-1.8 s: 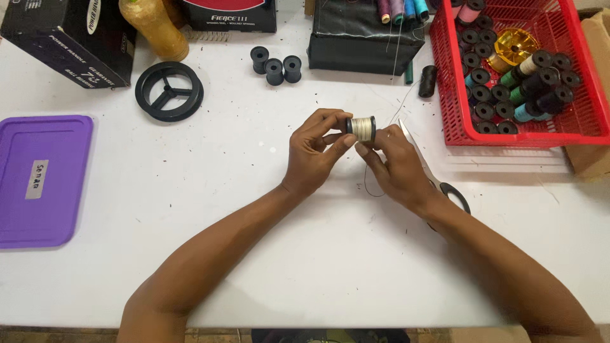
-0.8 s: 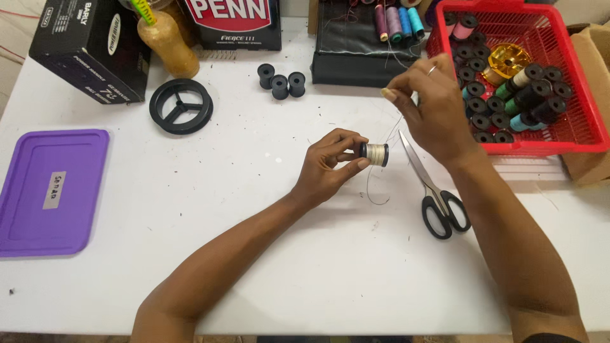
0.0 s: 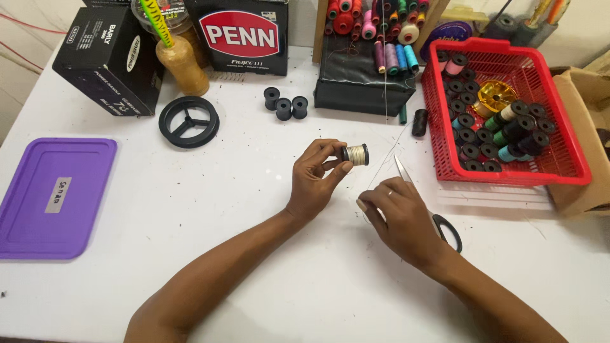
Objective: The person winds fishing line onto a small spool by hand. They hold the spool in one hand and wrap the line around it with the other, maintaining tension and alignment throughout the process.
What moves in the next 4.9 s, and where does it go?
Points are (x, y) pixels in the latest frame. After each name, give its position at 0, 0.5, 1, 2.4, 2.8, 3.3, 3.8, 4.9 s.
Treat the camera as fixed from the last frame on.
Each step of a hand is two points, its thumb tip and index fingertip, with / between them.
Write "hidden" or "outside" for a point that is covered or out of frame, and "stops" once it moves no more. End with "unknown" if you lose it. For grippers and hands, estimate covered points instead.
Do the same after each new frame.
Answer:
small black spool wound with cream line: (356, 154) (365, 168) (372, 178) (376, 186) (371, 172) (370, 172) (374, 179) (367, 169)
thin cream fishing line: (360, 198) (378, 164) (367, 145) (378, 113) (398, 116) (376, 200) (370, 127) (383, 191)
left hand: (350, 164)/(346, 145) (361, 177)/(358, 156) (366, 187)/(366, 162) (369, 196)/(368, 174) (364, 182)/(362, 157) (364, 182)/(362, 158) (367, 191)/(366, 164) (362, 179)/(358, 156)
right hand: (363, 202)/(360, 198) (379, 159)/(382, 162) (367, 143)/(369, 144) (376, 111)/(386, 112) (367, 173)/(369, 172) (378, 204)/(380, 203) (372, 124)/(377, 127) (383, 188)/(397, 187)

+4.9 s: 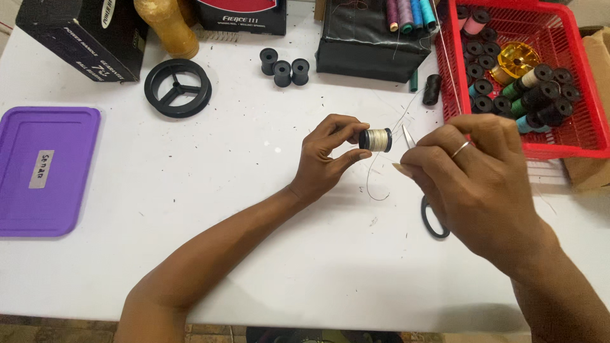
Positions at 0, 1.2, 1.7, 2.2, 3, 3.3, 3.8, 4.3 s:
small black spool wound with cream line: (376, 140) (369, 131) (381, 150) (379, 144) (384, 152) (385, 153) (372, 136) (388, 159)
thin cream fishing line: (396, 165) (361, 172) (401, 140) (370, 120) (398, 142) (386, 94) (366, 170) (396, 128)
left hand: (369, 151)/(366, 126) (361, 143)/(357, 115) (374, 161)/(373, 135) (371, 156)/(370, 126) (376, 163)/(376, 134) (376, 164)/(377, 135) (365, 147)/(361, 121) (379, 170)/(379, 143)
right hand: (396, 161)/(413, 161) (365, 176)/(365, 176) (403, 131)/(414, 136) (373, 123)/(374, 123) (402, 136)/(407, 142) (388, 91)/(392, 93) (366, 171)/(367, 171) (394, 125)/(407, 121)

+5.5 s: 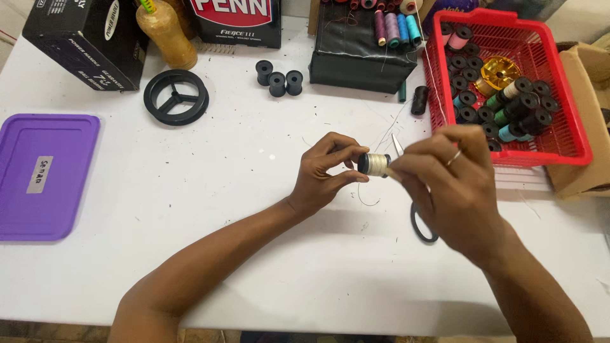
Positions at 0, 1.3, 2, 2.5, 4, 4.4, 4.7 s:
small black spool wound with cream line: (375, 165) (381, 172) (367, 148) (383, 172) (392, 182) (367, 141) (370, 146)
thin cream fishing line: (386, 170) (380, 142) (354, 177) (387, 152) (386, 139) (350, 166) (373, 188)
left hand: (367, 176)/(366, 151) (372, 181)/(372, 156) (362, 160)/(357, 131) (374, 183)/(375, 159) (382, 195)/(383, 162) (360, 154)/(354, 122) (361, 159)/(358, 127)
right hand: (389, 165)/(399, 166) (379, 136)/(390, 140) (356, 181)/(355, 181) (390, 145)/(397, 149) (386, 134)/(390, 138) (351, 167)/(352, 171) (378, 184)/(380, 190)

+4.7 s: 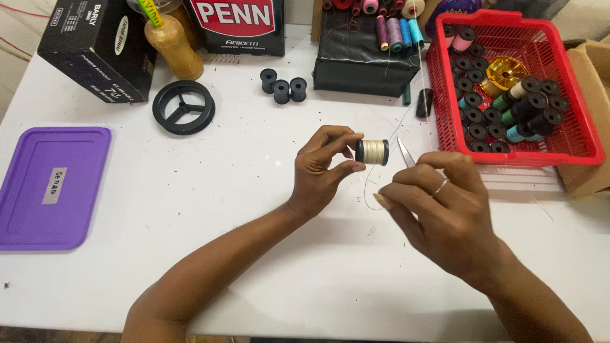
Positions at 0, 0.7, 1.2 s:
small black spool wound with cream line: (373, 152) (385, 166) (362, 142)
thin cream fishing line: (376, 194) (397, 99) (365, 173)
left hand: (364, 165)/(361, 134) (376, 181)/(372, 147) (356, 153)/(350, 125)
right hand: (381, 191)/(384, 197) (373, 155)/(373, 162) (365, 174)/(369, 177)

